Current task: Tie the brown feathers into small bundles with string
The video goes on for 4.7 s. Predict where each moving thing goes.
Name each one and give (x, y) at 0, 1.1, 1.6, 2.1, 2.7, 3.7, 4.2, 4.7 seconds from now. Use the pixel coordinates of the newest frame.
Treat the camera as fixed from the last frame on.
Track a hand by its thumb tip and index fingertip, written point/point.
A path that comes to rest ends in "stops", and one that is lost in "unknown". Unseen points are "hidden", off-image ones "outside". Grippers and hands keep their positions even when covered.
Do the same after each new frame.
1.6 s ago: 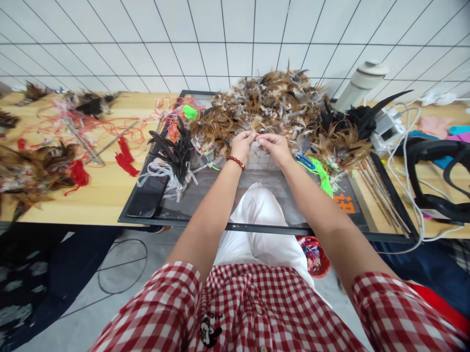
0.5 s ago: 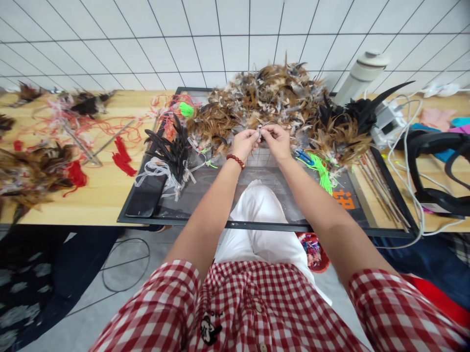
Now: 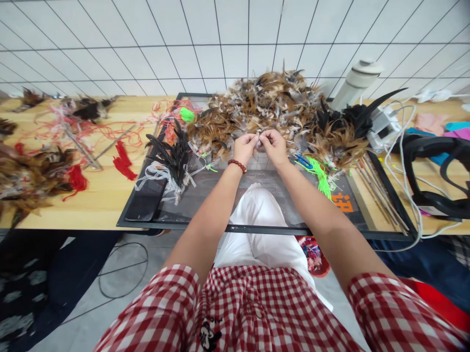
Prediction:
small bunch of brown feathers: (258, 138) (257, 135) (263, 135) (246, 131) (263, 135) (260, 138) (260, 136) (240, 126)
left hand: (261, 137)/(259, 139) (253, 129)/(254, 133) (269, 134)/(268, 139) (245, 124)/(248, 129) (265, 130)/(261, 141) (265, 134)/(260, 145) (262, 130)/(259, 142) (243, 120)/(249, 126)
right hand: (258, 134)/(260, 139) (270, 127)/(267, 134) (264, 130)/(264, 135) (288, 122)/(279, 125) (268, 130)/(261, 130) (262, 132)/(260, 136) (265, 130)/(261, 135) (231, 129)/(238, 137)

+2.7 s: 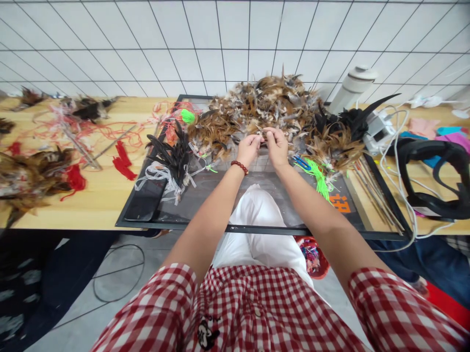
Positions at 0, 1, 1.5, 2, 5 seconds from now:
small bunch of brown feathers: (262, 137) (260, 140) (260, 138) (240, 128) hidden
left hand: (264, 132)/(261, 143) (264, 136)/(259, 147) (261, 132)/(258, 143) (243, 122)/(249, 128) unknown
right hand: (267, 132)/(261, 132) (262, 134)/(260, 138) (265, 132)/(261, 137) (231, 131)/(238, 139) (261, 139)/(262, 138)

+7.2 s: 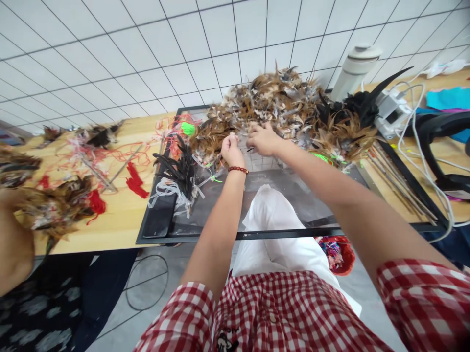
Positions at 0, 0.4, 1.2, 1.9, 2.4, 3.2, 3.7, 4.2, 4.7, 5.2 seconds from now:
small bunch of brown feathers: (235, 135) (242, 134) (253, 137) (255, 137) (260, 138) (262, 139) (248, 133) (255, 134) (251, 135) (255, 134)
left hand: (230, 132)/(235, 138) (234, 127)/(241, 135) (252, 132)/(253, 140) (257, 131)/(257, 141) (267, 132)/(265, 142) (271, 134)/(268, 146) (245, 124)/(247, 140) (260, 130)/(257, 143) (254, 128)/(254, 141) (262, 130)/(261, 144)
right hand: (255, 147)/(248, 148) (286, 152)/(279, 153) (268, 143)/(263, 143) (268, 151)/(267, 154) (261, 139)/(264, 139) (262, 140)/(265, 141) (265, 155)/(263, 153) (263, 124)/(272, 128) (265, 126)/(271, 131) (264, 137)/(267, 141)

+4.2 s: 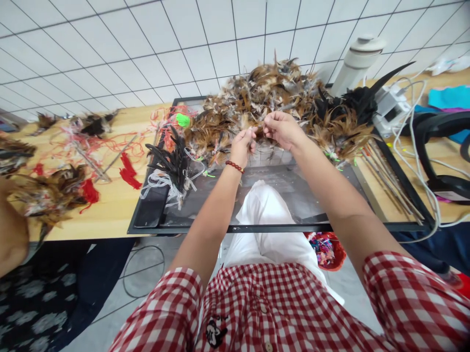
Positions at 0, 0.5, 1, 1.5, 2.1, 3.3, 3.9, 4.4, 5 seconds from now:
right hand: (258, 118)/(267, 123) (258, 120)/(265, 126) (259, 131)/(262, 136) (245, 128)/(254, 136) (250, 139)/(259, 137) (258, 144)/(260, 142) (257, 136)/(255, 141) (255, 131)/(256, 135) (255, 129)/(253, 128)

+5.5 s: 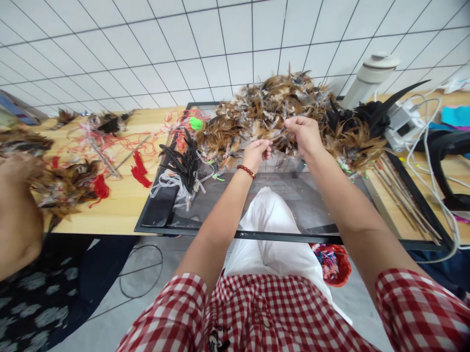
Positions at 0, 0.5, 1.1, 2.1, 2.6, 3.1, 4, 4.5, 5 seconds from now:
left hand: (272, 137)/(270, 143) (273, 132)/(271, 132) (275, 135)/(272, 142) (264, 130)/(264, 135) (271, 134)/(270, 139) (272, 132)/(271, 141) (270, 130)/(271, 138) (269, 132)/(269, 140) (266, 130)/(266, 136)
right hand: (281, 119)/(285, 126) (269, 131)/(273, 134) (280, 127)/(284, 128) (270, 165)/(274, 164) (262, 137)/(270, 139) (269, 129)/(273, 131) (266, 129)/(264, 131) (265, 133)/(265, 131) (267, 138)/(272, 139)

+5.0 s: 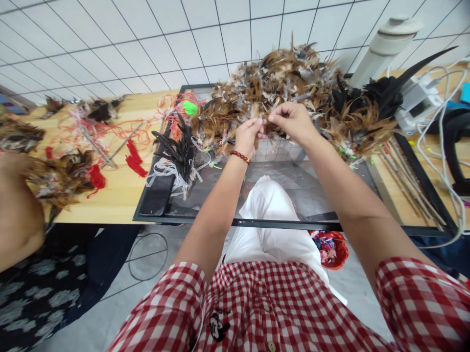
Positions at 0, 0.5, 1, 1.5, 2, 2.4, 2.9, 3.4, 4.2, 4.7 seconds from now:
left hand: (265, 114)/(265, 121) (258, 111)/(260, 116) (267, 116)/(268, 121) (270, 115)/(271, 125) (266, 118)/(265, 126) (252, 112)/(253, 118) (259, 115)/(259, 120) (265, 119)/(265, 121) (274, 119)/(270, 128) (274, 119)/(271, 129)
right hand: (265, 123)/(271, 124) (268, 155)/(272, 150) (262, 118)/(269, 121) (264, 116)/(266, 118) (267, 126)/(266, 128) (276, 137)/(273, 141) (262, 122)/(265, 128) (260, 121)/(267, 124) (261, 117)/(269, 122) (267, 107)/(274, 117)

